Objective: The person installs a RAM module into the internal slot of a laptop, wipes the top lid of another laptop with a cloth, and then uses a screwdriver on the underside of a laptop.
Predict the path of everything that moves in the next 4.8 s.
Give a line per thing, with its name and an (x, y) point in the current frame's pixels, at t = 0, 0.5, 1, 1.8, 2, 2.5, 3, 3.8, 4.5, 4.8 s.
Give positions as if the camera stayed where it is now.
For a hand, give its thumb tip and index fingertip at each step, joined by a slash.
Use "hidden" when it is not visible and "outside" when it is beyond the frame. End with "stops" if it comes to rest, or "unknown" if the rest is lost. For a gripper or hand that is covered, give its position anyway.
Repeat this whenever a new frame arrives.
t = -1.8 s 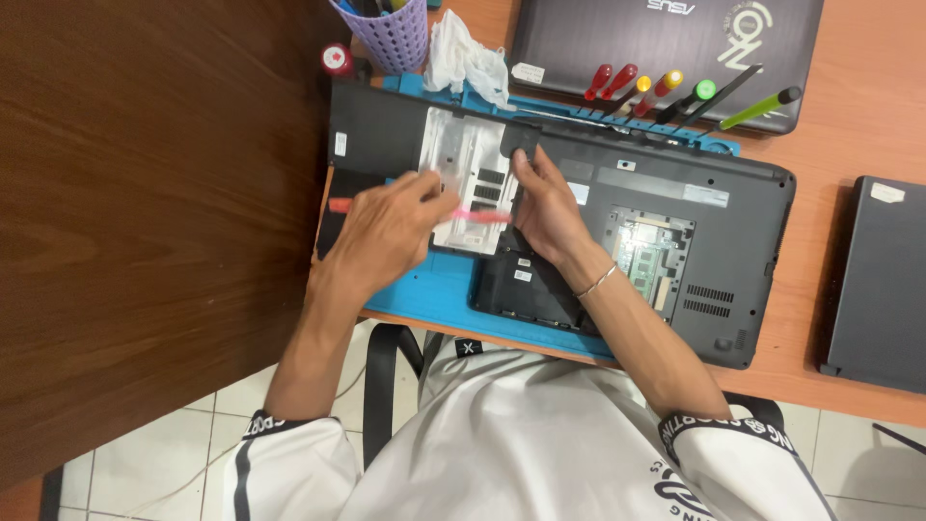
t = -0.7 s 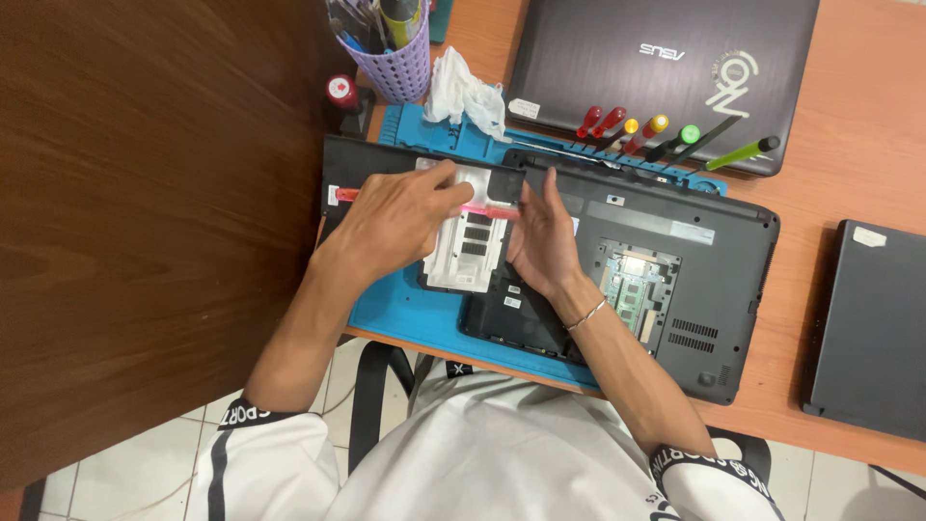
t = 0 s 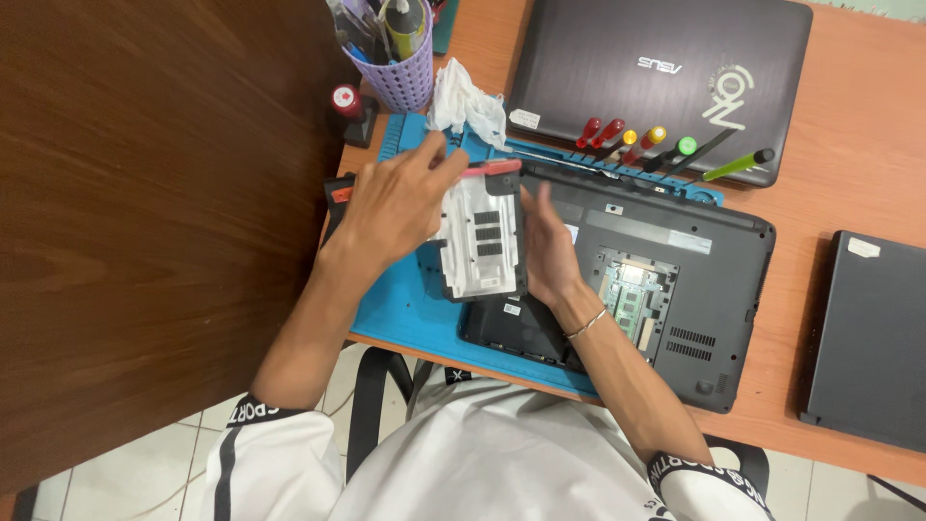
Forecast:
red toothbrush: (427, 181) (384, 193) (406, 194) (427, 243) (428, 271) (410, 285) (402, 247) (395, 218) (422, 221) (432, 211)
black laptop cover panel with foil lining: (441, 214) (450, 204) (436, 214) (434, 214) (440, 199) (453, 187) (458, 174) (465, 195) (468, 196) (462, 202)
left hand: (433, 189)/(454, 167) (401, 195)/(413, 180) (414, 198)/(430, 183) (435, 248)/(454, 237) (437, 269)/(452, 266) (410, 279)/(419, 276) (415, 244)/(423, 242) (411, 213)/(417, 212) (418, 215)/(431, 212) (433, 217)/(447, 207)
right hand: (542, 184)/(487, 180) (505, 212)/(504, 183) (494, 214)/(495, 183) (511, 195)/(493, 178) (512, 195)/(505, 171) (527, 187)/(525, 158) (533, 176)/(530, 146) (540, 183)/(531, 159) (542, 188)/(535, 161) (539, 194)/(531, 171)

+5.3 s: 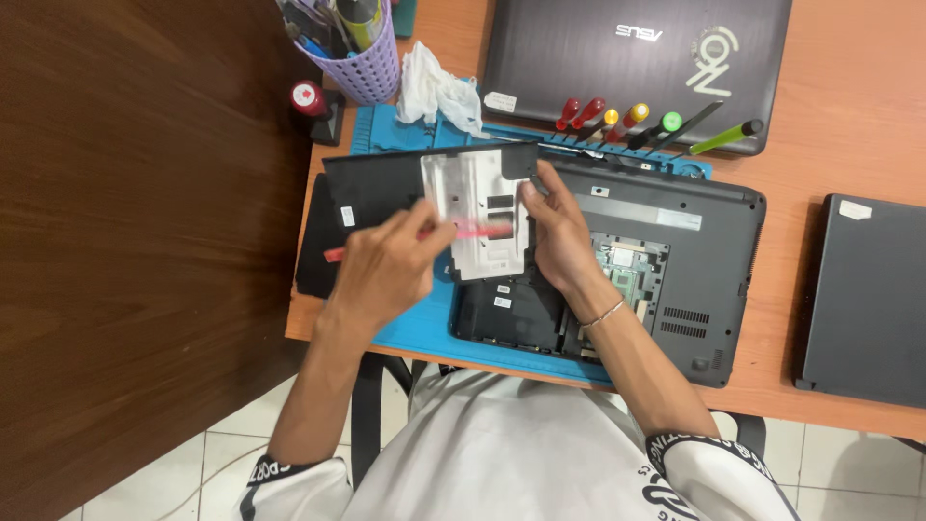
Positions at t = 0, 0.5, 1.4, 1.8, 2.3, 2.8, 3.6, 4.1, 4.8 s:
red toothbrush: (420, 240) (418, 219) (410, 227) (416, 237) (408, 240) (408, 248) (354, 256) (388, 229) (322, 148)
black laptop cover panel with foil lining: (443, 200) (442, 205) (444, 198) (438, 200) (442, 198) (449, 192) (444, 213) (440, 221) (459, 200)
left hand: (425, 241)/(443, 232) (419, 220)/(438, 210) (431, 227)/(436, 223) (432, 230)/(442, 222) (431, 240)/(439, 233) (431, 248)/(433, 245) (374, 242)/(369, 239) (408, 222)/(414, 212) (331, 147)/(320, 147)
right hand: (522, 184)/(513, 158) (525, 183)/(508, 165) (532, 180)/(512, 162) (531, 180)/(515, 158) (530, 181)/(512, 163) (535, 177)/(516, 159) (527, 188)/(511, 167) (520, 192)/(500, 177) (548, 179)/(545, 154)

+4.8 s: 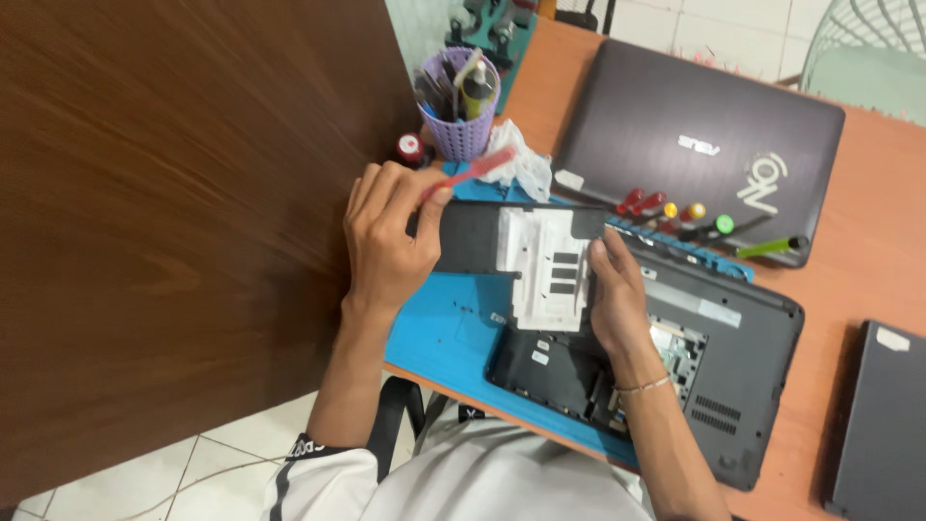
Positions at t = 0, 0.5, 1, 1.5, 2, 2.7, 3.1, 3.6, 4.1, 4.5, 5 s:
red toothbrush: (441, 184) (422, 109) (442, 116) (410, 86) stops
black laptop cover panel with foil lining: (514, 253) (522, 245) (528, 244) (577, 271) (661, 359) (630, 401) (624, 390) (619, 382) (619, 378) (617, 375) (609, 371)
left hand: (448, 184)/(440, 182) (428, 104)/(421, 104) (445, 139)/(435, 122) (472, 221)/(486, 226) (551, 348)/(568, 332) (553, 443)/(573, 355) (547, 427)/(571, 345) (541, 419)/(569, 343) (543, 412)/(575, 339) (542, 407)/(573, 336) (543, 408)/(562, 341)
right hand: (598, 247)/(596, 226) (602, 244)/(592, 224) (602, 238)/(591, 222) (704, 279)/(640, 251) (769, 408)/(752, 313) (725, 447)/(693, 367) (646, 450)/(669, 371) (622, 446)/(667, 377) (621, 443)/(665, 374) (618, 440)/(659, 371) (625, 424)/(658, 369)

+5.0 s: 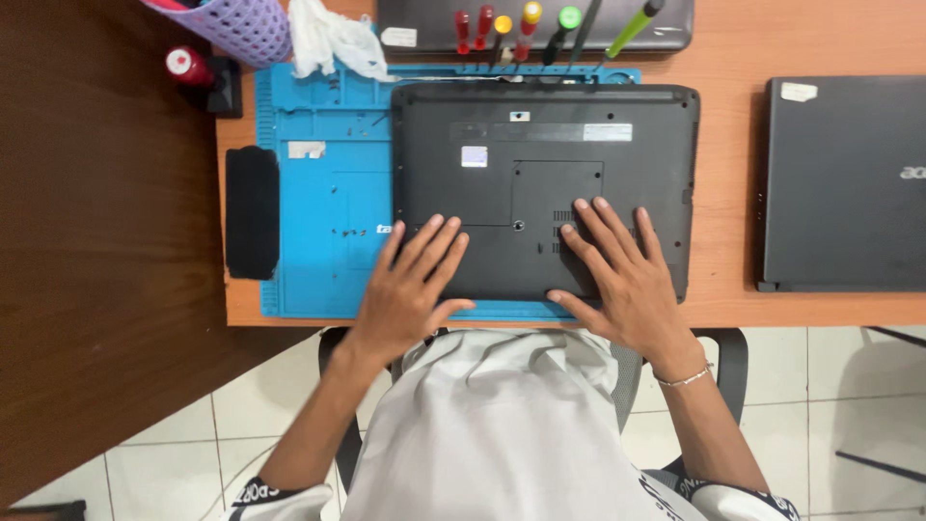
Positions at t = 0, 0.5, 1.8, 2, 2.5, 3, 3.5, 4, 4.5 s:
left hand: (472, 310)/(462, 237) (458, 294)/(438, 239) (514, 295)/(527, 227) (524, 300)/(540, 229) (548, 304)/(547, 220) (574, 281)/(559, 206) (549, 279)/(552, 205) (526, 302)/(521, 183) (543, 304)/(536, 174)
right hand: (550, 295)/(567, 227) (545, 298)/(563, 232) (568, 304)/(559, 234) (566, 303)/(561, 231) (561, 308)/(587, 206) (582, 295)/(592, 206) (586, 303)/(610, 202) (575, 309)/(643, 191) (573, 309)/(641, 195)

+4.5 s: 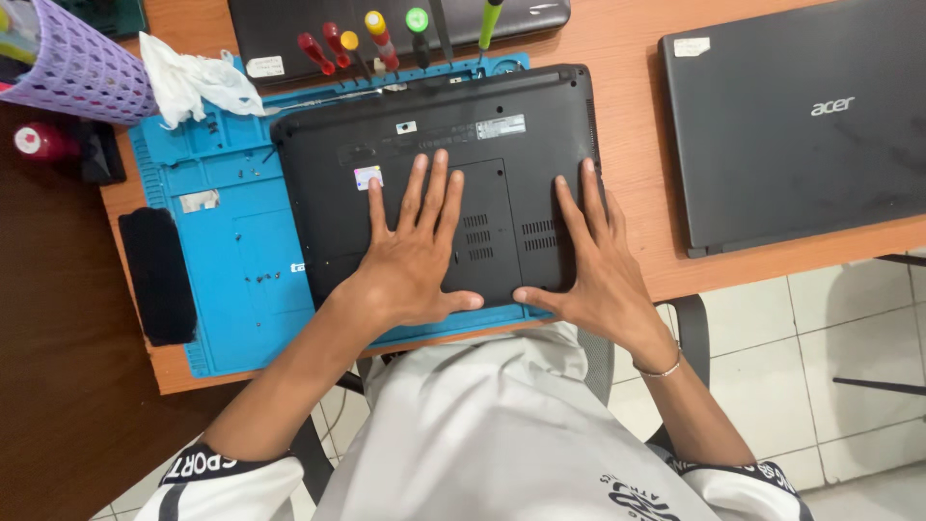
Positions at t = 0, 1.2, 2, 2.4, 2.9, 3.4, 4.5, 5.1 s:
black laptop cover panel with foil lining: (440, 259) (441, 271) (439, 272) (436, 271) (442, 270) (437, 296) hidden hidden
black Acer laptop: (441, 195) (441, 195) (441, 195) (436, 209) (446, 209) (446, 227) (454, 266) (448, 241)
left hand: (485, 308)/(454, 177) (443, 224)/(426, 162) (408, 160)/(367, 99) (358, 196)/(312, 141) (338, 199)/(273, 175) (291, 198)/(237, 181) (264, 357)/(236, 299) (316, 284)/(283, 224)
right hand: (516, 308)/(562, 181) (485, 238)/(483, 166) (515, 152)/(543, 76) (544, 154)/(595, 82) (570, 185)/(615, 126) (623, 171)/(624, 132) (659, 276)/(667, 140) (591, 216)/(592, 171)

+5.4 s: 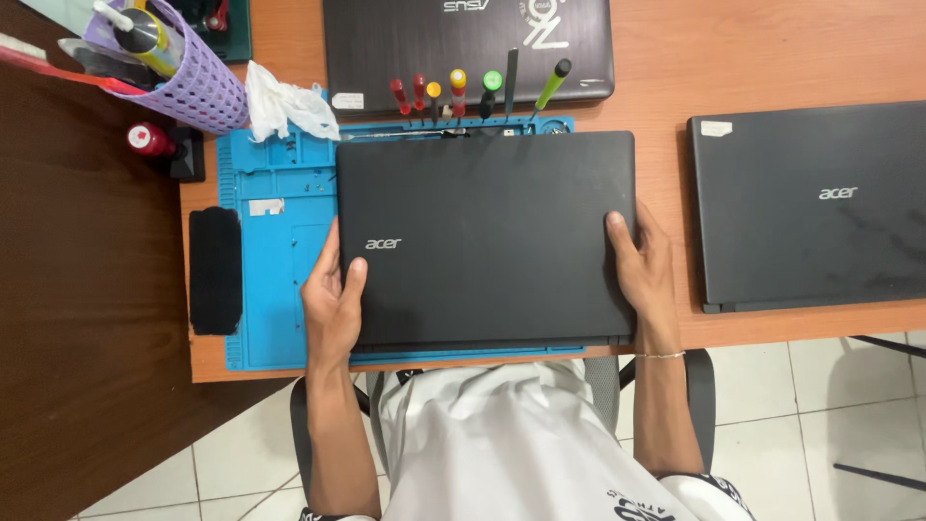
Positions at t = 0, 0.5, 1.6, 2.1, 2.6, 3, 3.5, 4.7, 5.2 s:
crumpled white cloth: (288, 107) (288, 107) (311, 112) (452, 205) (464, 190) (311, 166) (350, 173) (378, 154) (344, 160)
left hand: (367, 256)/(339, 215) (366, 250)/(333, 218) (303, 141)/(303, 109) (458, 242)/(466, 199) (465, 226)/(473, 195) (326, 193)/(324, 165) (365, 218)/(362, 181) (389, 192)/(387, 158) (369, 198)/(358, 160)
right hand: (609, 212)/(614, 187) (599, 203)/(614, 190) (497, 198)/(515, 142) (508, 219)/(522, 161) (516, 217)/(527, 164) (520, 218)/(531, 166) (517, 218)/(531, 166) (523, 219)/(536, 168) (567, 232)/(580, 179)

